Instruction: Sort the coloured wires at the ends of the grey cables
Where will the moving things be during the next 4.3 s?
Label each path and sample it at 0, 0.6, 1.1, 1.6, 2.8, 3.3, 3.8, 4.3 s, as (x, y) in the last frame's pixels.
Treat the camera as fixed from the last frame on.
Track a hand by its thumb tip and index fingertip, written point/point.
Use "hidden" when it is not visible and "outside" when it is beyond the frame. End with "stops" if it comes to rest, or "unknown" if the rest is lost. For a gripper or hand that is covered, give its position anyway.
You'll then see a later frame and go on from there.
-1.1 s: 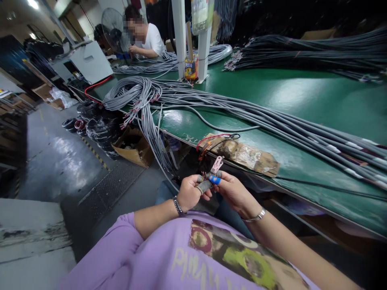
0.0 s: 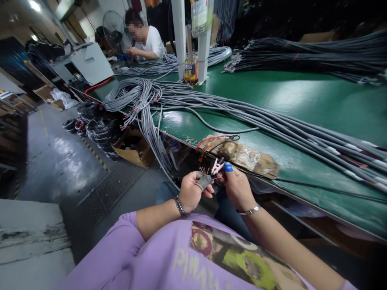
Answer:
left hand: (212, 176)/(209, 183) (212, 177)/(208, 184) (214, 178)/(210, 185) (216, 176)/(212, 184) (215, 183)/(210, 189) (212, 183)/(209, 189) (217, 189)/(211, 193) (210, 179)/(208, 184)
right hand: (223, 163)/(217, 172) (228, 159)/(215, 165) (224, 162)/(216, 169) (226, 157)/(213, 165) (219, 182)/(216, 185) (221, 177)/(220, 182) (210, 182)/(212, 184) (223, 165)/(216, 173)

